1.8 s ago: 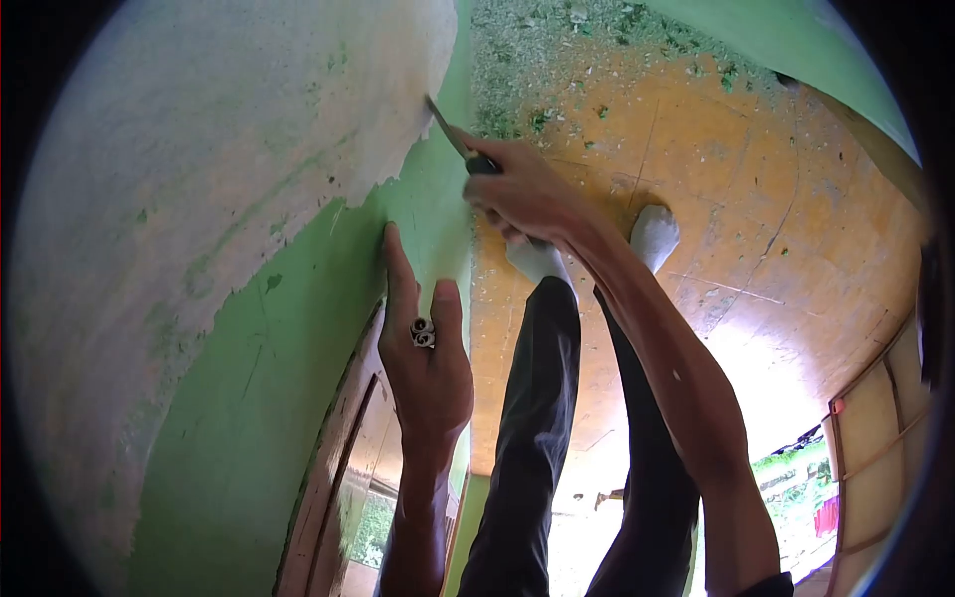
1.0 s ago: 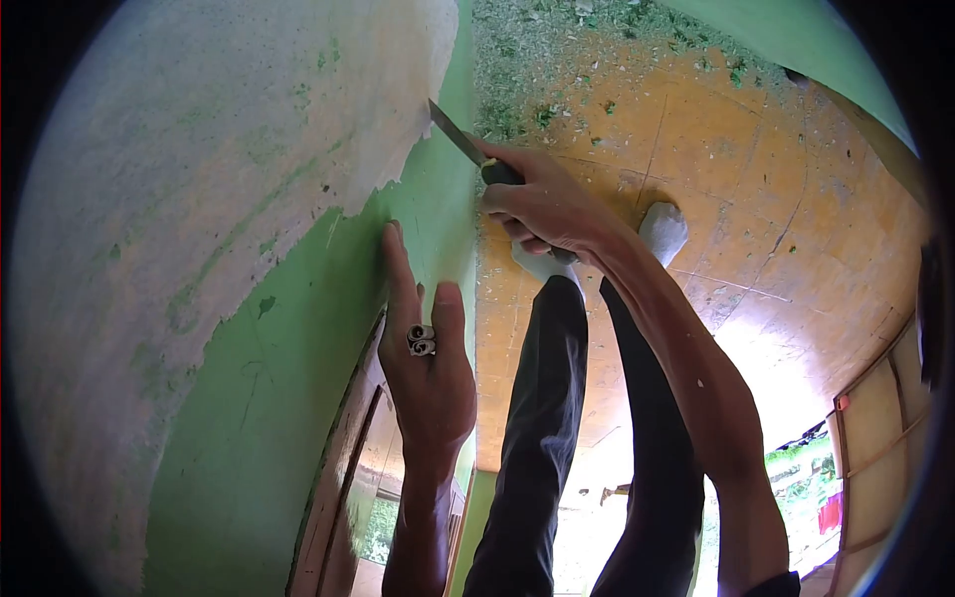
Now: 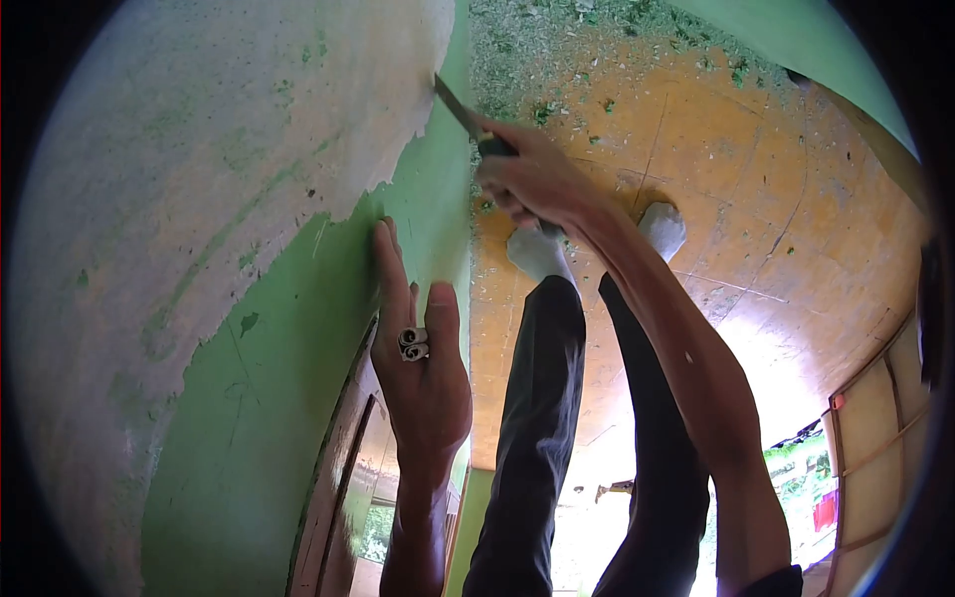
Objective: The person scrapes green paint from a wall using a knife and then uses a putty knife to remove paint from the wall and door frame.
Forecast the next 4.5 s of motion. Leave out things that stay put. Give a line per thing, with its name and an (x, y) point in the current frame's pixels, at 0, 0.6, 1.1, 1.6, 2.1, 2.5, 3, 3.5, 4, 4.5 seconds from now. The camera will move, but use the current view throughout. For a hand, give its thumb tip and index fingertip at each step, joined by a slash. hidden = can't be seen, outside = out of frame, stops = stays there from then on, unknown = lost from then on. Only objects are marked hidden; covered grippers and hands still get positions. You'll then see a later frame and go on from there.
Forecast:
scraper knife with dark handle: (489, 143) (496, 166) (497, 167) (494, 161) (494, 144) (499, 213) (467, 283) (476, 277) (479, 264) (494, 257)
right hand: (482, 181)/(460, 121) (502, 195)/(463, 129) (507, 188)/(468, 127) (495, 176)/(463, 118) (498, 168)/(466, 112) (496, 233)/(469, 176) (451, 307)/(434, 234) (435, 288)/(427, 267) (441, 280)/(430, 274) (453, 283)/(441, 273)

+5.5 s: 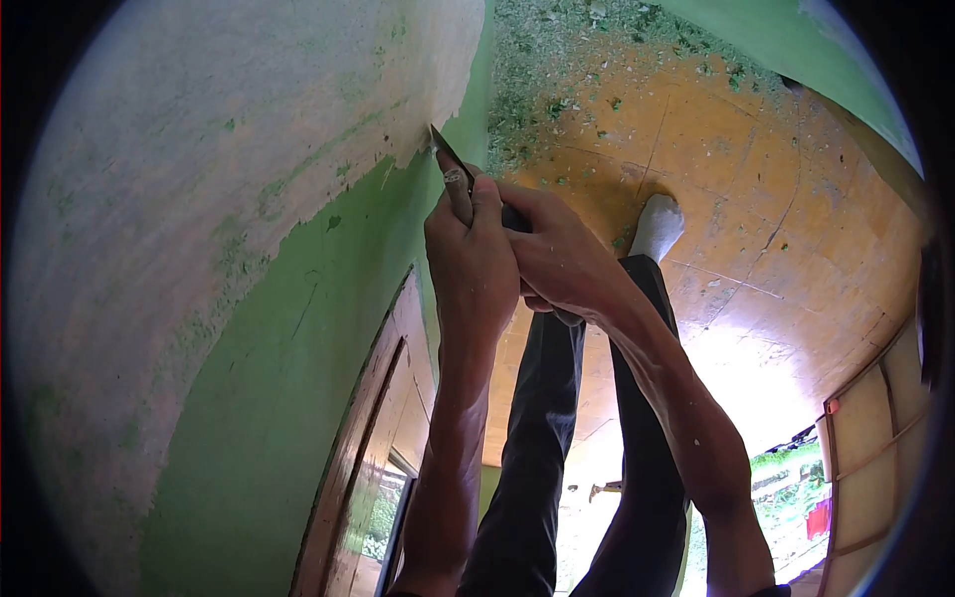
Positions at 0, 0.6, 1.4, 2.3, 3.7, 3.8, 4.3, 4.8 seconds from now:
scraper knife with dark handle: (506, 216) (510, 210) (509, 194) (507, 205) (511, 195) (517, 169) (505, 199) (495, 202)
left hand: (489, 180)/(484, 171) (488, 174)/(492, 179) (488, 166)/(490, 168) (490, 164)/(491, 162) (493, 152)/(501, 164) (494, 142)/(505, 159) (470, 265)/(419, 220) (467, 294)/(416, 245)
right hand: (475, 220)/(464, 218) (481, 214)/(466, 219) (488, 211)/(467, 212) (487, 199)/(467, 205) (493, 192)/(475, 198) (495, 181)/(478, 187) (470, 181)/(455, 124) (482, 193)/(456, 148)

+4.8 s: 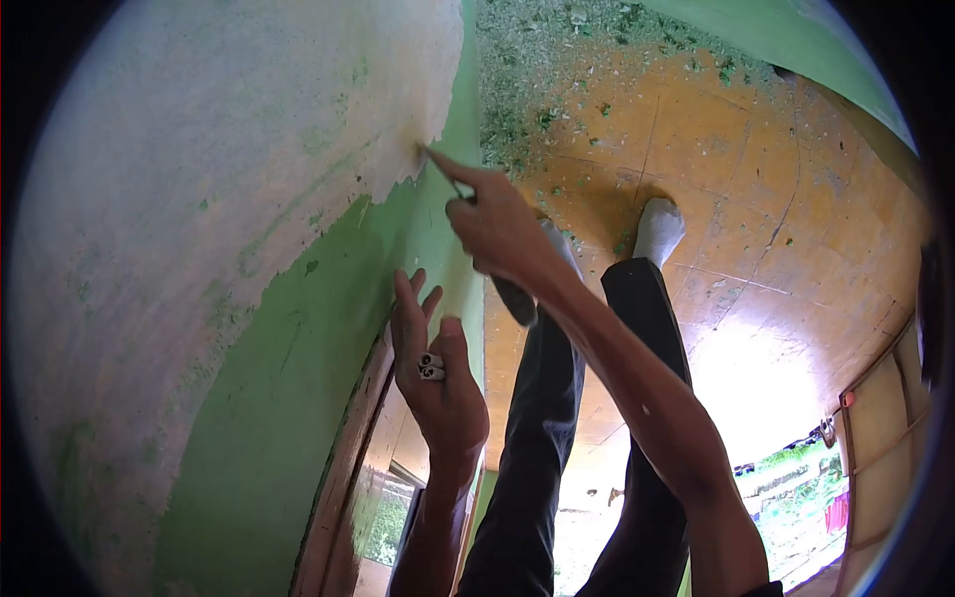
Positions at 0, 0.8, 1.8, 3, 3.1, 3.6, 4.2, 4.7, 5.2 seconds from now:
scraper knife with dark handle: (477, 224) (475, 217) (479, 218) (483, 214) (484, 200) (487, 200) (480, 181) (485, 218) (470, 197)
right hand: (463, 217)/(437, 173) (461, 207)/(441, 166) (467, 197)/(442, 151) (471, 197)/(437, 150) (474, 187)/(440, 141) (474, 192)/(440, 142) (465, 174)/(445, 130) (469, 201)/(463, 176) (449, 213)/(452, 158)

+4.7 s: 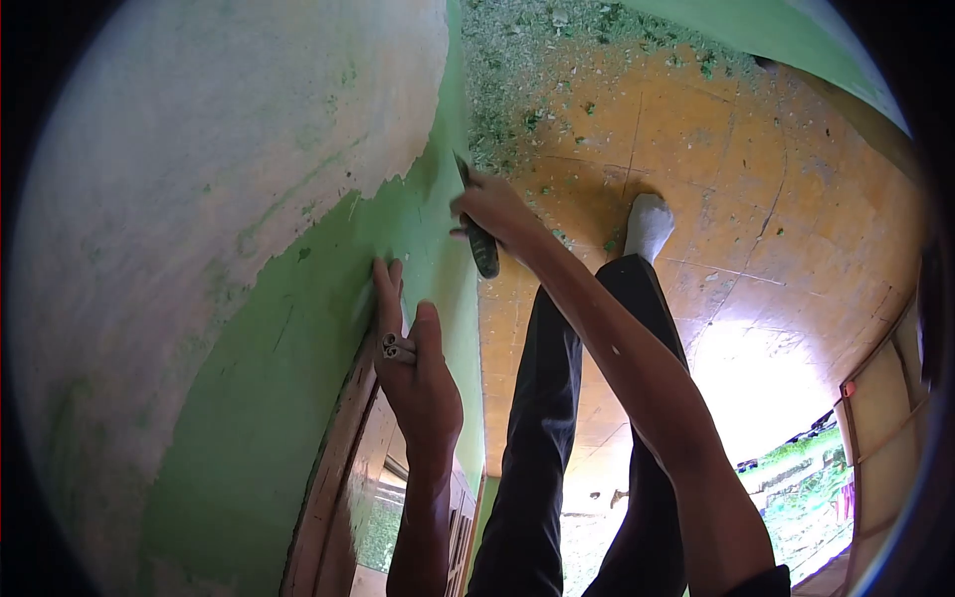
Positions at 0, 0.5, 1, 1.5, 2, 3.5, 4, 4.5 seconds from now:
scraper knife with dark handle: (473, 216) (457, 193) (469, 183) (467, 181) (472, 181) (470, 180) (484, 229) (473, 257)
right hand: (457, 200)/(451, 177) (436, 208)/(439, 158) (451, 193)/(440, 142) (449, 189)/(438, 147) (447, 197)/(435, 150) (448, 188)/(442, 145) (460, 257)/(438, 205) (466, 282)/(434, 221)

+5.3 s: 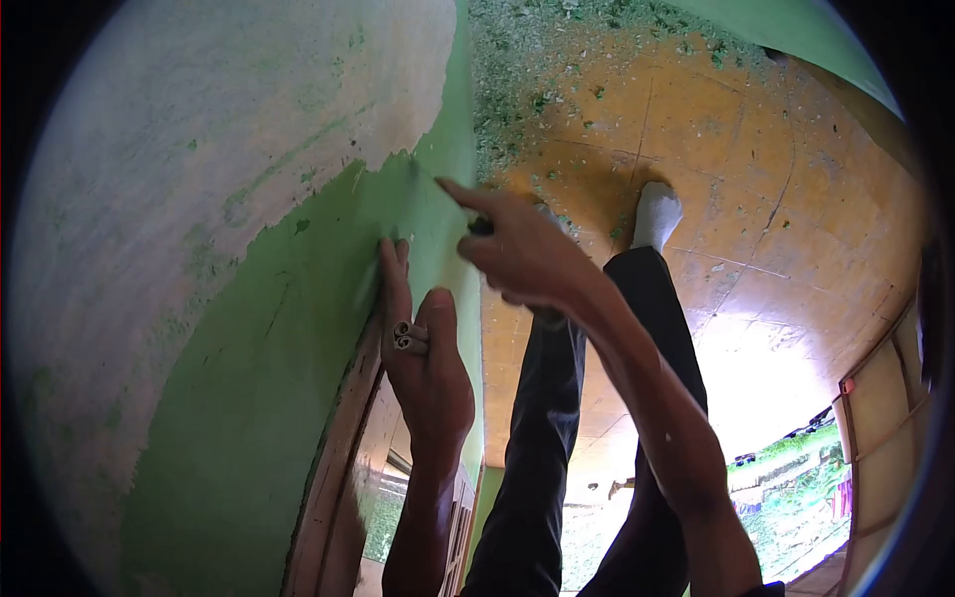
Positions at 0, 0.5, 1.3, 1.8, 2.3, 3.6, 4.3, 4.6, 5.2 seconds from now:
scraper knife with dark handle: (480, 227) (480, 212) (477, 212) (480, 204) (484, 200) (474, 202) (468, 237) (471, 209) (471, 206)
right hand: (470, 246)/(441, 181) (476, 240)/(453, 189) (479, 237)/(453, 185) (470, 222)/(448, 165) (476, 222)/(454, 162) (467, 234)/(443, 167) (458, 251)/(437, 184) (465, 231)/(445, 169) (467, 230)/(444, 167)

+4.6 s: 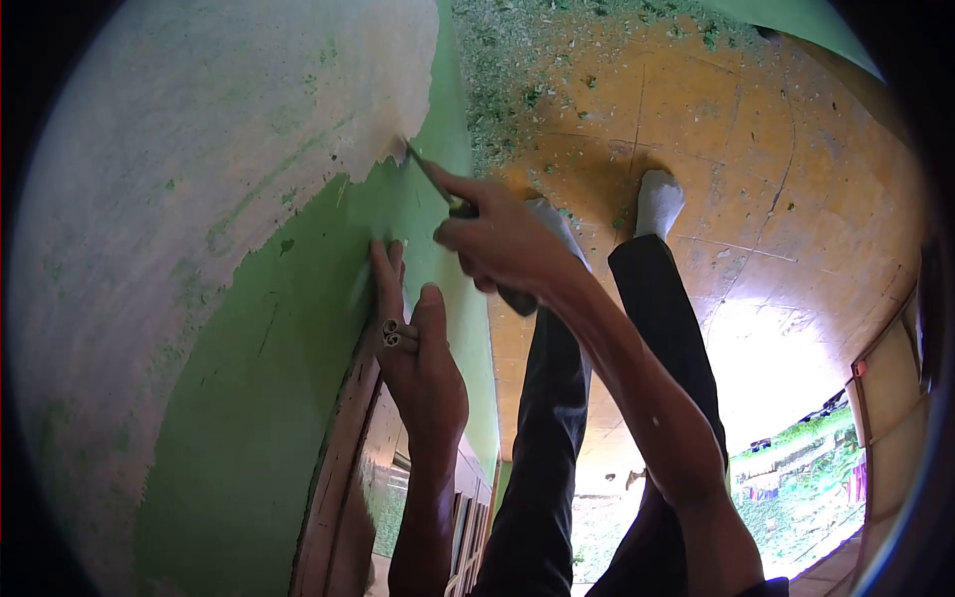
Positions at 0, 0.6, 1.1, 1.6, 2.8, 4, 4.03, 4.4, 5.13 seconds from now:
scraper knife with dark handle: (461, 212) (460, 209) (459, 191) (460, 207) (821, 407) hidden hidden hidden hidden
left hand: (429, 291)/(379, 247) (430, 286)/(380, 242) (428, 287)/(377, 244) (429, 286)/(379, 242) (596, 580)/(582, 548) unknown
right hand: (454, 235)/(433, 172) (456, 234)/(432, 170) (441, 212)/(433, 150) (450, 235)/(429, 170) (810, 417)/(810, 410) unknown

